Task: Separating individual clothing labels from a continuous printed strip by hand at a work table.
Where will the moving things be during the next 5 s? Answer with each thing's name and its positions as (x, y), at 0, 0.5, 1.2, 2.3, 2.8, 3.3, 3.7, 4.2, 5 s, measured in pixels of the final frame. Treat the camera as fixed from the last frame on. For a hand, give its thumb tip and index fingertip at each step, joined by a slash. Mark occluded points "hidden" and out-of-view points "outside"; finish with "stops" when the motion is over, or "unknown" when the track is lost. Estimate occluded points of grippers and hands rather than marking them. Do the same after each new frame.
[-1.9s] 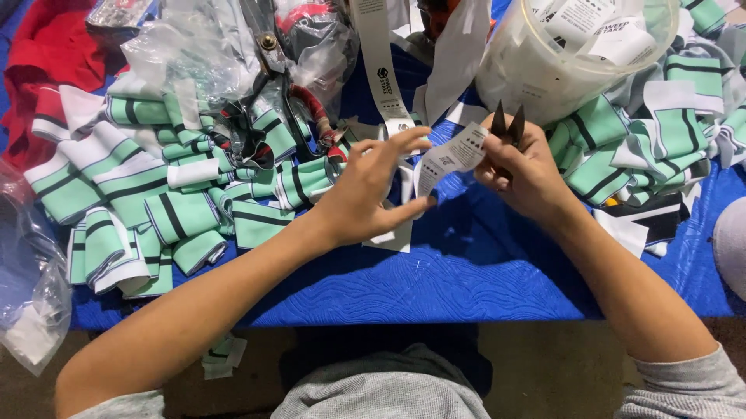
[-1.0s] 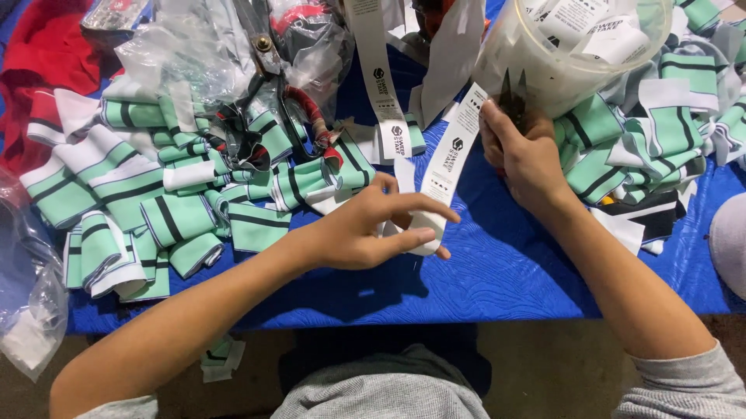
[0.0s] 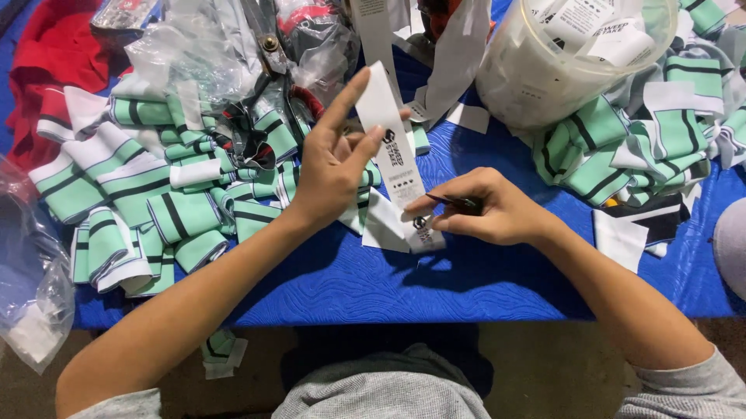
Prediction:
white printed label strip: (396, 161) (392, 158) (416, 165) (406, 181) (413, 178) (410, 180) (407, 179) (415, 187) (414, 189)
black thread snips: (459, 204) (490, 185) (467, 192) (454, 171) (455, 171) (456, 172) (457, 173) stops
left hand: (384, 136)/(363, 71) (384, 139)/(363, 70) (416, 177)/(418, 114) (399, 167)/(411, 150) (407, 169)/(418, 149) (411, 176)/(422, 143) (409, 182)/(423, 150) (417, 191)/(438, 168) (417, 193)/(437, 168)
right hand: (429, 225)/(411, 212) (459, 203)/(437, 209) (451, 200)/(420, 196) (456, 169)/(429, 167) (456, 172)/(430, 168) (454, 176)/(433, 166) (451, 178)/(430, 161) (450, 182)/(428, 166) (448, 184)/(427, 173)

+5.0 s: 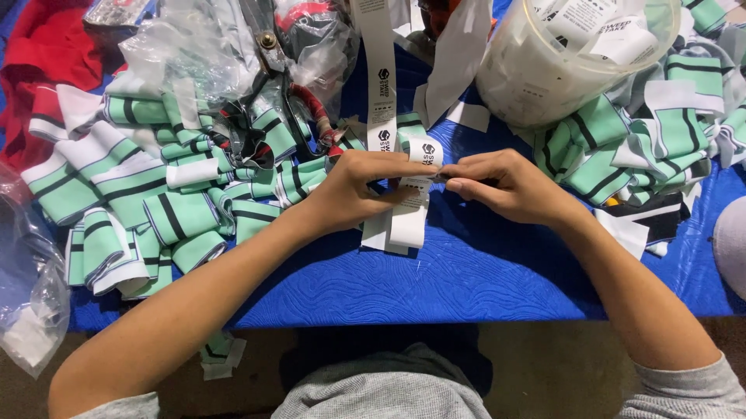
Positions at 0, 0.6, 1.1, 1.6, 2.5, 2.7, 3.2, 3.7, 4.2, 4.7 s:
right hand: (449, 183)/(427, 172) (450, 183)/(429, 173) (447, 186)/(426, 174) (448, 185)/(426, 175) (444, 186)/(429, 186) (444, 185)/(425, 182) (444, 185)/(424, 183) (437, 185)/(446, 209) (435, 185)/(458, 211) (437, 183)/(458, 209)

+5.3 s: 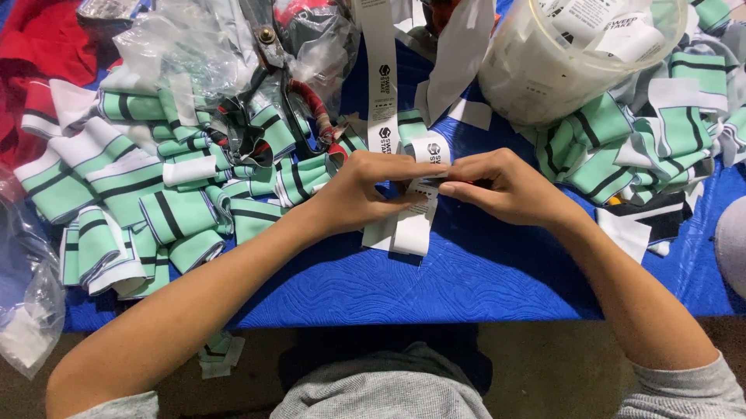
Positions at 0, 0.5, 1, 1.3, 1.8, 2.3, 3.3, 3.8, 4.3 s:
right hand: (442, 186)/(426, 183) (438, 185)/(451, 208) (436, 184)/(433, 200) (439, 183)/(430, 193) (437, 182)/(428, 193) (443, 185)/(431, 194) (439, 184)/(431, 194) (437, 183)/(434, 199) (440, 181)/(425, 181)

